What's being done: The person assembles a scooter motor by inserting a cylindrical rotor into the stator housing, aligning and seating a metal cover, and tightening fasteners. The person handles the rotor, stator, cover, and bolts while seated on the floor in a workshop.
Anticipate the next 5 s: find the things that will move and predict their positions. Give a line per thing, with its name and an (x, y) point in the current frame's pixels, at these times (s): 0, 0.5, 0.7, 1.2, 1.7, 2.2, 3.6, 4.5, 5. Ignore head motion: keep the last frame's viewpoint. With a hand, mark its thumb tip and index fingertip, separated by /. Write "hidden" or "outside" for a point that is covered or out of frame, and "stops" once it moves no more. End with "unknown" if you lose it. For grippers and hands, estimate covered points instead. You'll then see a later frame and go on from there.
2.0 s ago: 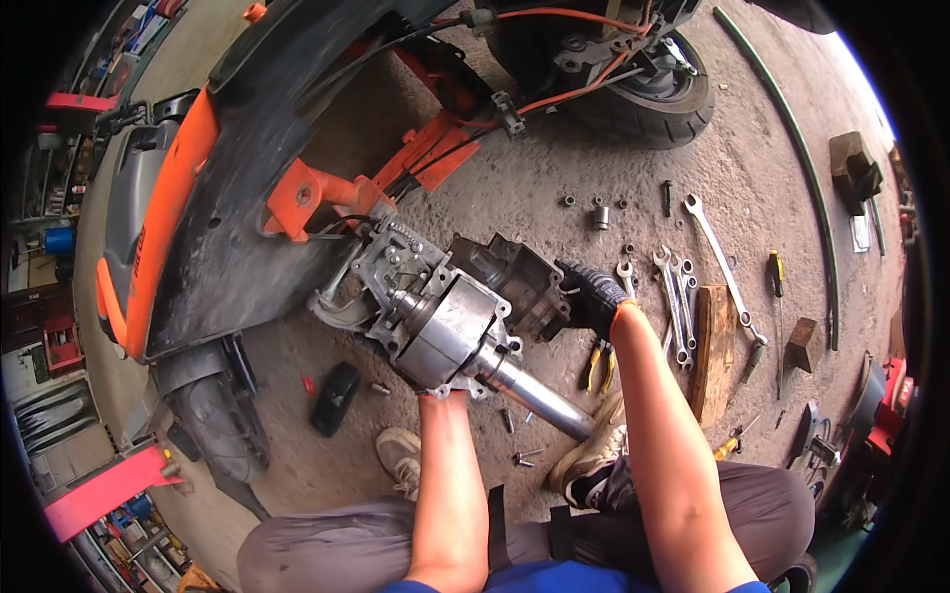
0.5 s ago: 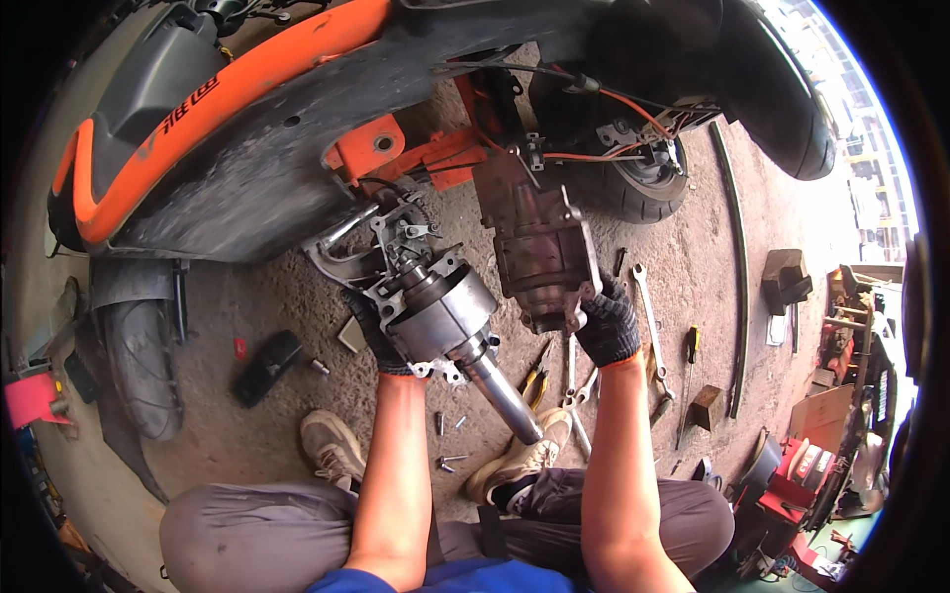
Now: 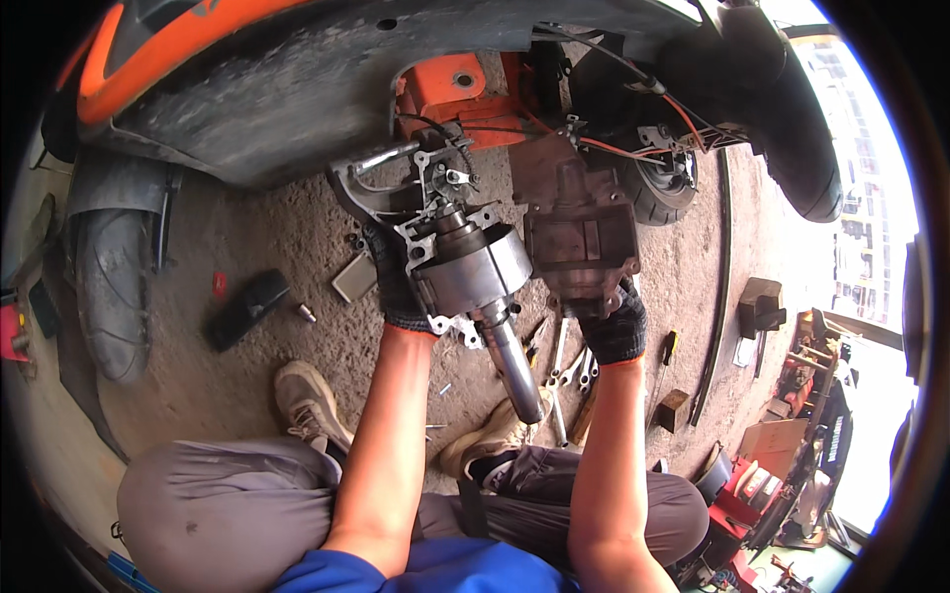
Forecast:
motor housing with cylindrical rotor and steel shaft: (457, 259) (464, 261) (464, 258) (463, 255) (453, 249) (451, 255) (437, 242) (413, 221) (394, 225)
cast metal motor cover: (576, 234) (597, 232) (581, 227) (558, 227) (510, 239) (505, 241) (470, 248) (481, 246) (444, 248)
left hand: (366, 229)/(424, 195) (362, 227)/(419, 188) (368, 222)/(425, 185) (373, 218)/(435, 188) (379, 219)/(439, 188) (379, 221)/(433, 186) (393, 218)/(435, 195) (361, 216)/(438, 177) (339, 239)/(396, 215)
right hand: (578, 290)/(587, 266) (621, 283)/(618, 261) (614, 280)/(617, 246) (599, 274)/(603, 228) (572, 280)/(577, 234) (556, 291)/(573, 239) (475, 285)/(517, 200) (526, 274)/(512, 241) (488, 292)/(488, 238)

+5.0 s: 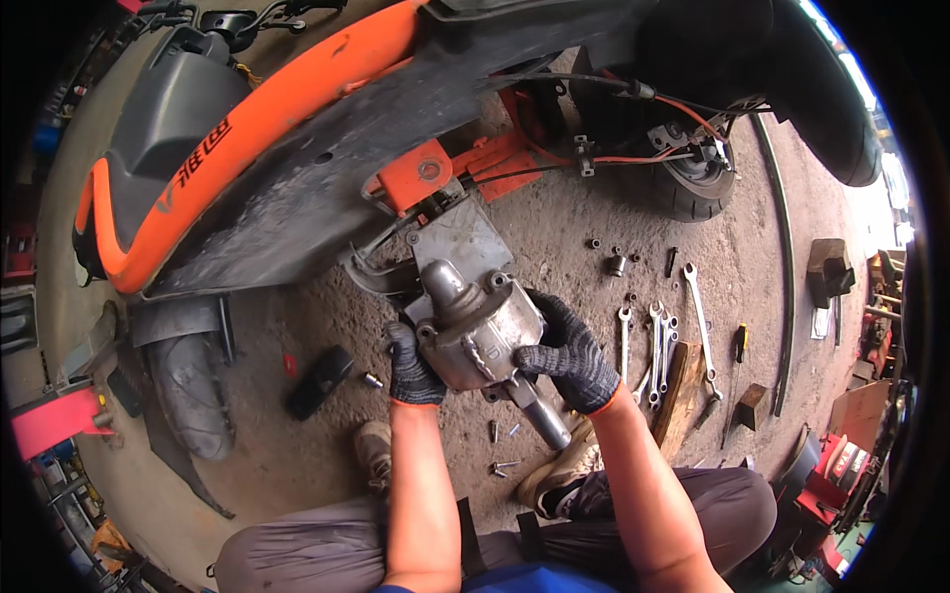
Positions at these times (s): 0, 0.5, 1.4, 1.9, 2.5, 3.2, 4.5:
motor housing with cylindrical rotor and steel shaft: (423, 304) (416, 283) (461, 284) (460, 274) (456, 271) (446, 277) (461, 282)
cast metal motor cover: (475, 314) (479, 317) (464, 340) (474, 349) (484, 315) (492, 292) (486, 313)
left hand: (379, 324)/(429, 285) (413, 324)/(444, 302) (422, 339)/(447, 303) (416, 319)/(453, 300) (451, 306)/(473, 296) (481, 284)/(465, 279) (462, 294)/(464, 270)
right hand: (513, 361)/(518, 294) (518, 378)/(530, 288) (511, 372)/(518, 292) (475, 296)/(495, 254) (469, 280)/(480, 225) (482, 231)/(482, 207) (453, 268)/(469, 218)

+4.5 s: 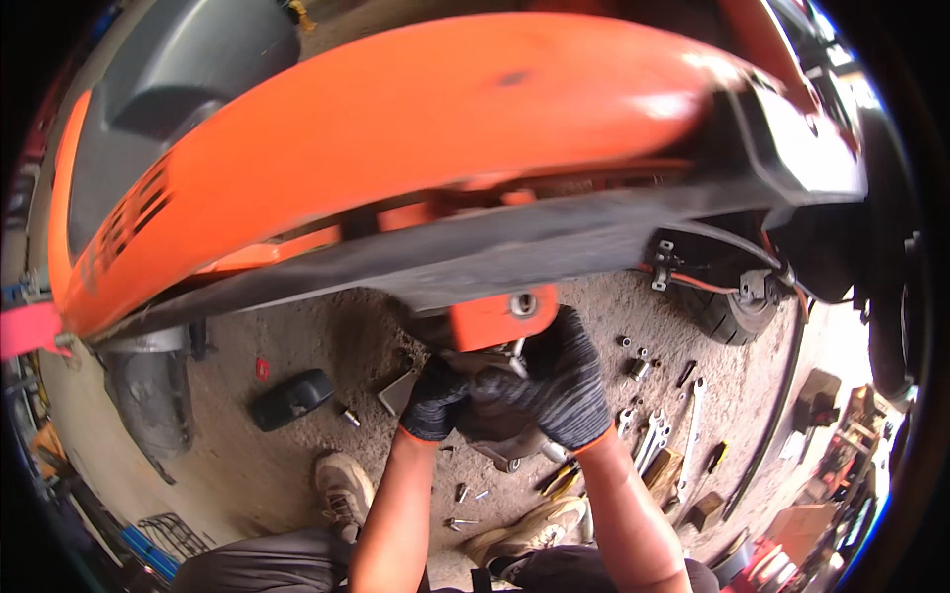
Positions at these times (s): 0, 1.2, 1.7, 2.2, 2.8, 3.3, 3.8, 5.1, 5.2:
motor housing with cylindrical rotor and steel shaft: (482, 371) (445, 347) (477, 359) (483, 352) (480, 350) (474, 345) (481, 348) (492, 376) (500, 377)
cast metal motor cover: (502, 415) hidden (481, 429) (493, 434) (498, 446) (493, 434) (492, 432) (513, 402) (520, 403)
left hand: (477, 374)/(484, 338) (426, 340)/(451, 322) (455, 373)/(439, 336) (499, 385)/(464, 336) (471, 371)/(454, 339) (440, 366)/(419, 322) (465, 373)/(431, 325) (447, 327)/(434, 292) (470, 328)/(463, 296)
right hand: (488, 380)/(520, 308) (460, 385)/(511, 314) (466, 375)/(495, 323) (462, 379)/(502, 319) (463, 367)/(505, 303) (479, 367)/(528, 288) (470, 383)/(517, 307) (519, 384)/(529, 311) (525, 383)/(537, 307)

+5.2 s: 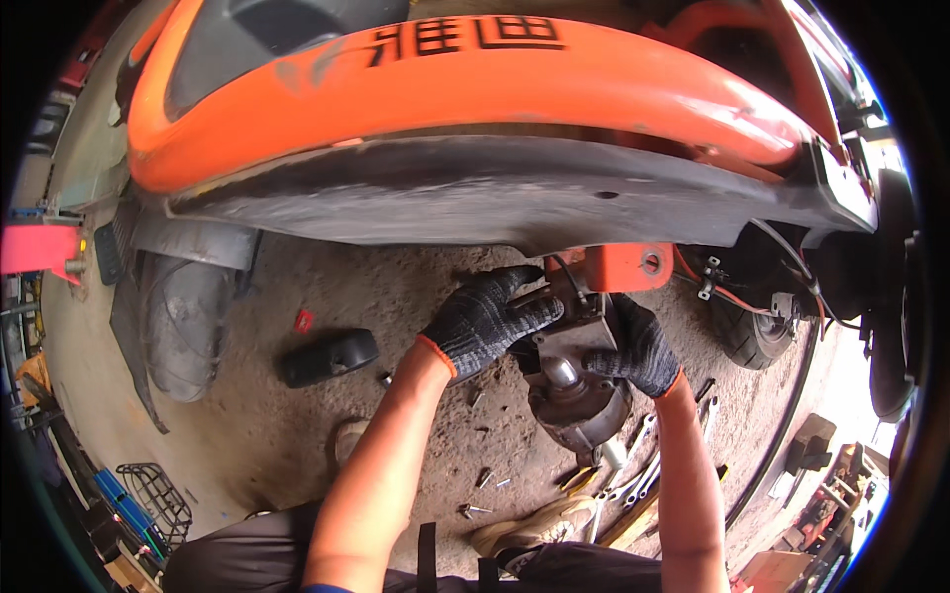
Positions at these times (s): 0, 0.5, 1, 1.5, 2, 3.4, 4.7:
motor housing with cylindrical rotor and steel shaft: (561, 356) (590, 341) (592, 336) (608, 342) (601, 343) (604, 372) (581, 364)
cast metal motor cover: (576, 382) (592, 375) (587, 377) (586, 373) (584, 376) (595, 406) (581, 403)
left hand: (546, 303)/(537, 275) (560, 309)/(555, 274) (554, 326)/(556, 278) (577, 312)/(564, 291) (569, 310)/(564, 285) (551, 347)/(540, 300) (520, 319)/(505, 276)
right hand: (583, 364)/(597, 297) (579, 359)/(583, 287) (581, 369)/(600, 291) (618, 383)/(640, 305) (602, 408)/(610, 375) (636, 474)/(635, 424) (632, 450)/(633, 398)

